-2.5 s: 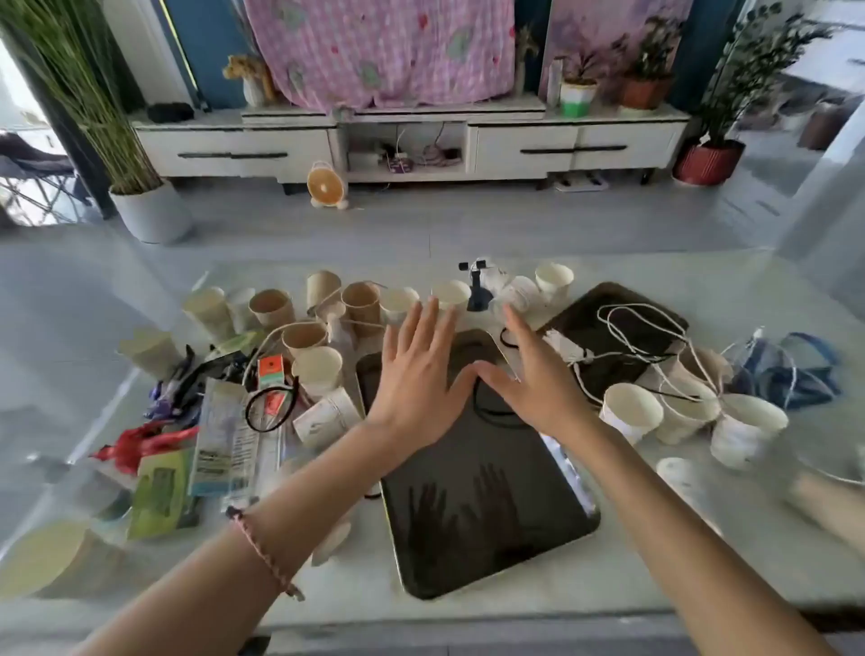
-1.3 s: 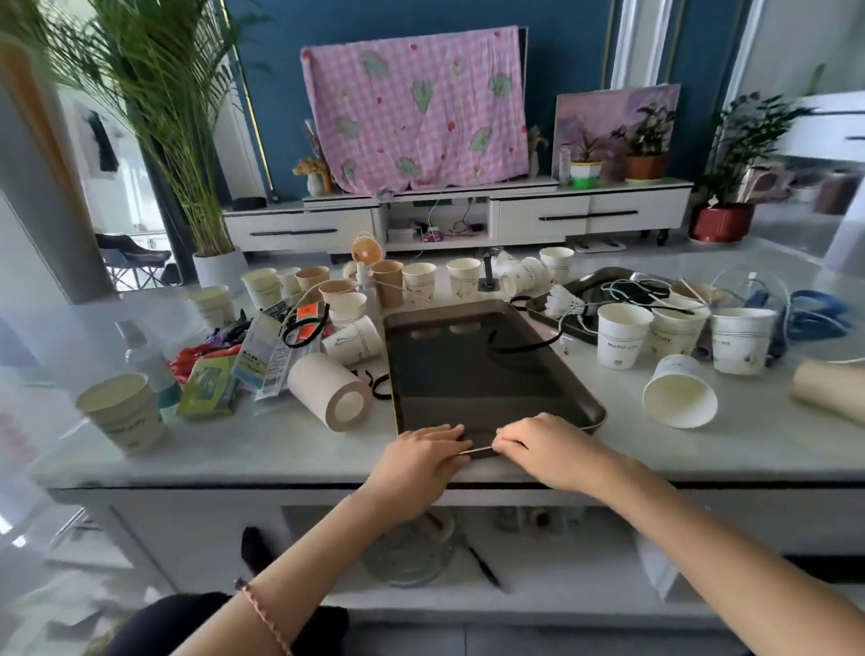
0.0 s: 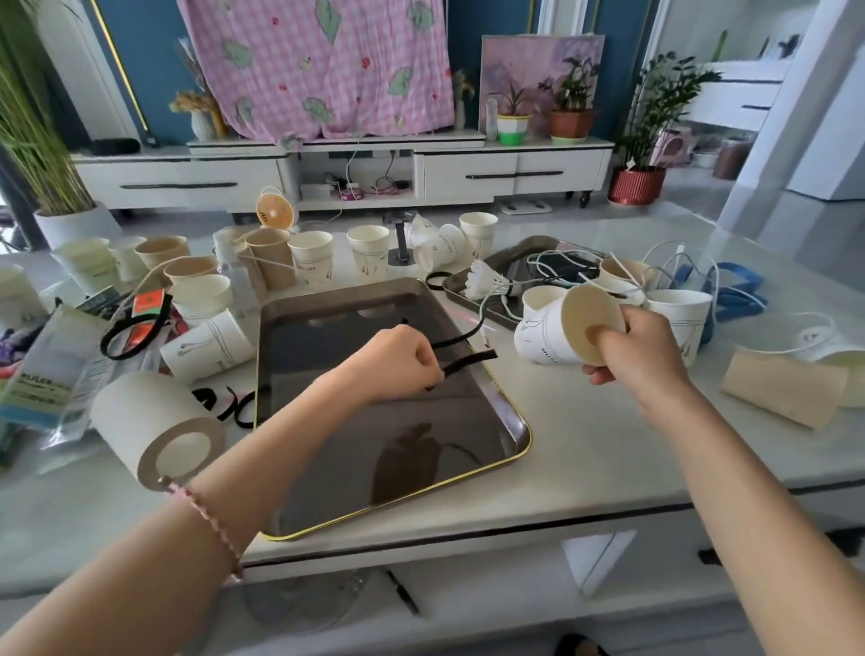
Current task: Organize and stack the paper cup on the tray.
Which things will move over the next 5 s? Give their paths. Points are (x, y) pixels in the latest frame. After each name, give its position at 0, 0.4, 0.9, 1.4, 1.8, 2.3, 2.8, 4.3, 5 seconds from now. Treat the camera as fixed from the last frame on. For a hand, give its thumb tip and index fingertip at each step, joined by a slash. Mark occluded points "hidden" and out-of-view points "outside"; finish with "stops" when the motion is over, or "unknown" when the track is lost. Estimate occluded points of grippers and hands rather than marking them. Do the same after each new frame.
black headband: (459, 360) (464, 314) (422, 318) (415, 465) stops
white paper cup: (568, 329) (550, 341) (523, 288) (425, 324) (317, 303) (293, 296) (279, 317) (279, 317) hidden
white paper cup: (543, 300) (543, 300) (543, 300) (543, 300) (545, 323) (344, 227) (273, 291) (279, 298) hidden
white paper cup: (203, 298) (203, 298) (203, 298) (203, 298) (203, 298) (203, 298) (203, 298) (272, 247) (292, 283)
left hand: (436, 366)/(433, 377) (445, 295)/(444, 303) (434, 314)/(439, 315) (442, 361)/(404, 269) (356, 302)/(306, 281) (316, 322)/(295, 290) (164, 328)/(172, 300) (253, 260)/(260, 262) (153, 264)/(179, 249)
right hand: (601, 336)/(580, 322) (580, 331)/(565, 322) (545, 286)/(529, 277) (453, 321)/(435, 316) (523, 315)/(536, 310) (365, 232)/(367, 233) (276, 276)/(284, 296) (338, 268)/(332, 243) (275, 291)/(292, 287)

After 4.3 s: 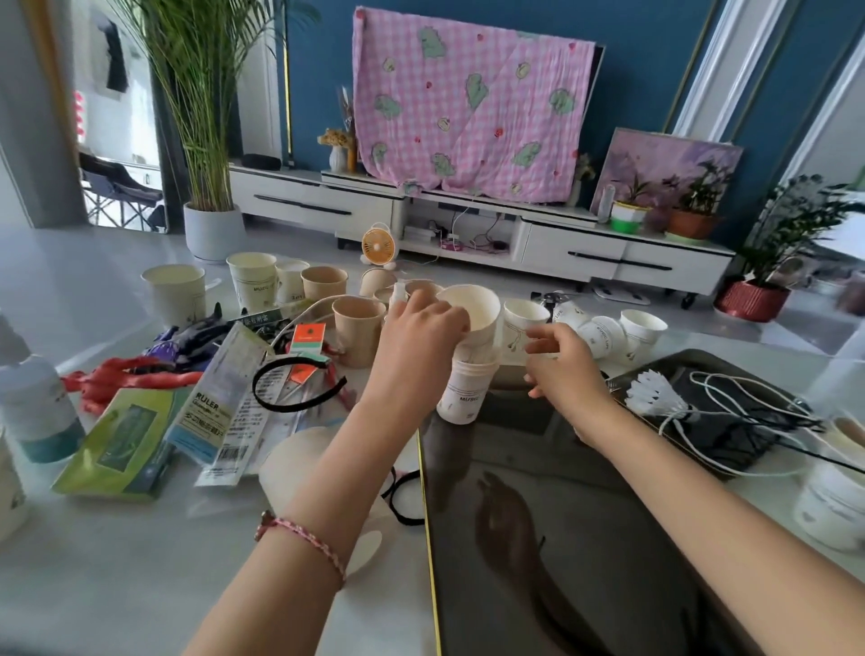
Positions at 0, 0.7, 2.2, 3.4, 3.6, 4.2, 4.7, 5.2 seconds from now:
white paper cup: (469, 319) (460, 354) hidden hidden hidden hidden hidden hidden
white paper cup: (468, 315) (468, 315) (474, 332) (451, 336) hidden hidden hidden hidden
white paper cup: (523, 326) (523, 326) (521, 326) (461, 299) (445, 332) hidden hidden hidden
left hand: (453, 331)/(456, 334) (352, 312)/(371, 297) (484, 305)/(477, 297) (406, 314)/(424, 304) (418, 335)/(442, 280) (572, 369)/(585, 316) outside outside
right hand: (529, 358)/(522, 326) (450, 362)/(460, 359) (532, 336)/(526, 338) (476, 289)/(465, 297) (452, 319)/(447, 329) (611, 361)/(616, 323) outside outside

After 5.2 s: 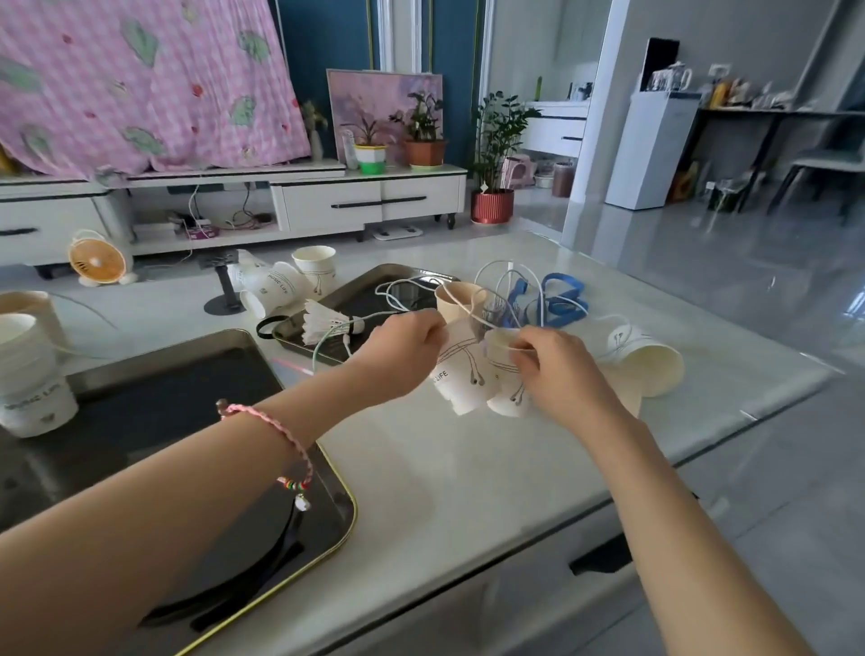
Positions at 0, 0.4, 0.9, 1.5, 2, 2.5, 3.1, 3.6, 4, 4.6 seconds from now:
white paper cup: (462, 368) (395, 370) (114, 335) (108, 361) (103, 379) (83, 380) (106, 373) (88, 361) stops
white paper cup: (510, 372) (498, 392) (206, 346) (113, 282) (99, 343) (80, 353) (102, 348) (83, 342) stops
brown paper cup: (622, 390) (622, 390) (622, 390) (622, 390) (622, 390) (622, 390) (622, 390) (622, 390) (622, 390) (599, 387)
left hand: (441, 324)/(437, 348) (365, 320)/(378, 333) (72, 316)/(80, 317) (86, 347)/(100, 342) (6, 363)/outside outside (14, 358)/(21, 305) (259, 329)/(276, 285) (542, 378)/(554, 337) (600, 417)/(621, 410)
right hand: (513, 347)/(506, 349) (477, 329)/(476, 347) (228, 335)/(225, 349) (144, 277)/(142, 298) (123, 325)/(104, 334) (93, 345)/(79, 339) (115, 352)/(103, 328) (377, 333)/(364, 329) (691, 362)/(672, 342) (656, 321)/(632, 335)

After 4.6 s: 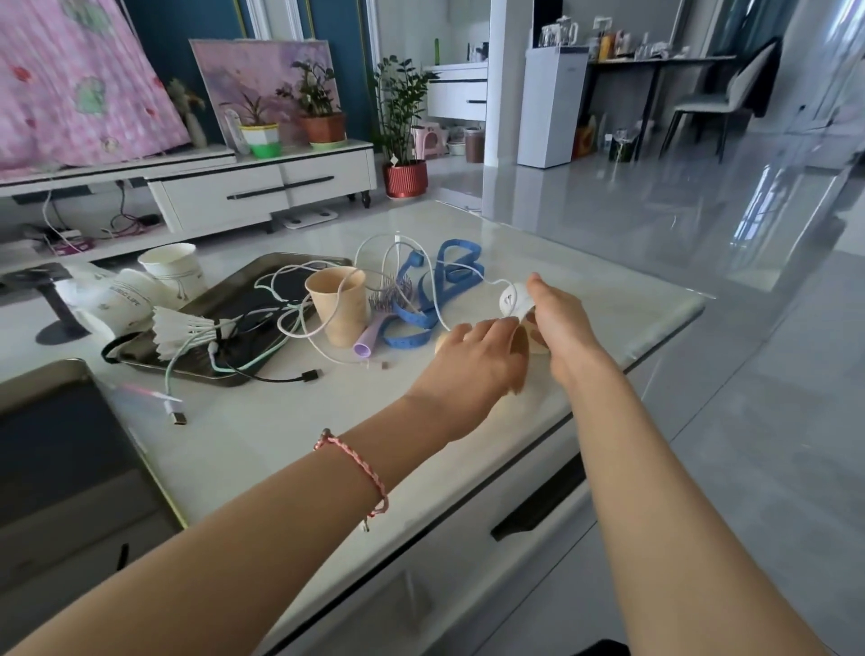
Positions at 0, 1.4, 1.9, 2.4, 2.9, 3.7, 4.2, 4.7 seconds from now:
brown paper cup: (484, 354) outside outside stops
white paper cup: (524, 308) (50, 309) outside outside outside stops
brown paper cup: (339, 303) (339, 303) (339, 303) (339, 303) (334, 301) outside hidden hidden
left hand: (486, 385)/(505, 374) outside outside outside (92, 376)/(108, 321) outside outside (122, 285)/(143, 255)
right hand: (530, 276)/(513, 294) (83, 292)/(75, 250) outside outside (331, 294)/(333, 296) outside (71, 269)/(55, 273) (172, 279)/(159, 265)

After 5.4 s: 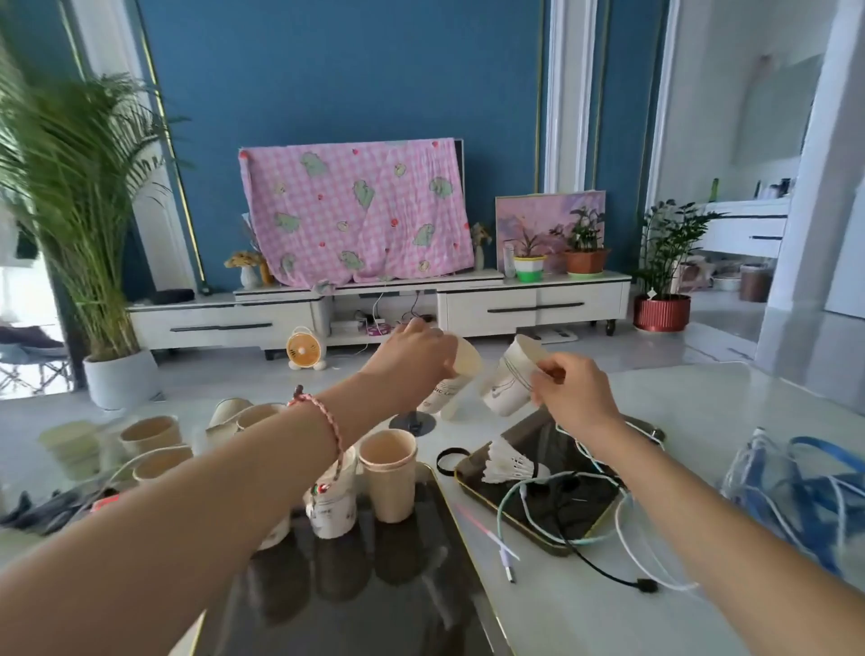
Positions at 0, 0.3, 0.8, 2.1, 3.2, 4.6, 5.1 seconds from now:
large dark tray with gold rim: (351, 588) (351, 588) (351, 588) (351, 588) (351, 588) (351, 588) (378, 631)
white paper cup: (449, 376) (351, 439) (217, 635) (314, 431) (306, 474) hidden hidden
white paper cup: (515, 376) (448, 405) (414, 525) (370, 371) (326, 426) (357, 437) (357, 437)
left hand: (459, 360)/(451, 350) (349, 408)/(338, 414) (190, 567)/(189, 548) (306, 428)/(298, 446) (235, 455)/(256, 420) (176, 530)/(190, 524) (236, 582)/(236, 578)
right hand: (536, 372)/(528, 370) (481, 402)/(471, 402) (454, 510)/(442, 513) (388, 380)/(382, 376) (332, 443)/(309, 466) (438, 459)/(434, 445) (462, 534)/(466, 530)

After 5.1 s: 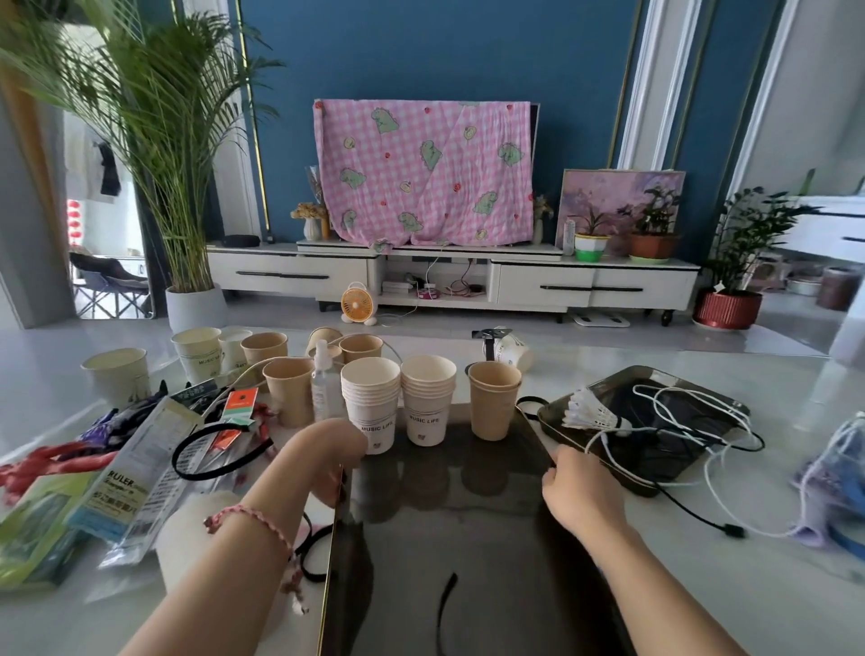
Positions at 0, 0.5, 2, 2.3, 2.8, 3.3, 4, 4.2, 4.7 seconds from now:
large dark tray with gold rim: (453, 541) (490, 538) (490, 471) stops
brown paper cup: (492, 407) (492, 407) (492, 407) (492, 407) (492, 407) (492, 407) (492, 407) (492, 407) (500, 392)
brown paper cup: (289, 390) (289, 390) (285, 383) (280, 373) (400, 243) (523, 336) (529, 375) hidden hidden
brown paper cup: (361, 350) (361, 350) (354, 360) (348, 361) (474, 239) (568, 272) (536, 341) (527, 377) (506, 376)
left hand: (361, 467)/(353, 467) (380, 449)/(388, 446) (299, 368)/(295, 385) (270, 344)/(277, 355) (395, 224)/(398, 237) (512, 331)/(518, 337) (492, 341)/(509, 340) (456, 339)/(483, 337) (442, 341)/(467, 344)
right hand: (555, 461)/(555, 461) (584, 444)/(592, 448) (363, 353)/(358, 351) (358, 337)/(355, 343) (500, 242)/(498, 247) (596, 268)/(593, 278) (554, 327)/(541, 330) (540, 366)/(523, 366) (507, 360)/(501, 365)

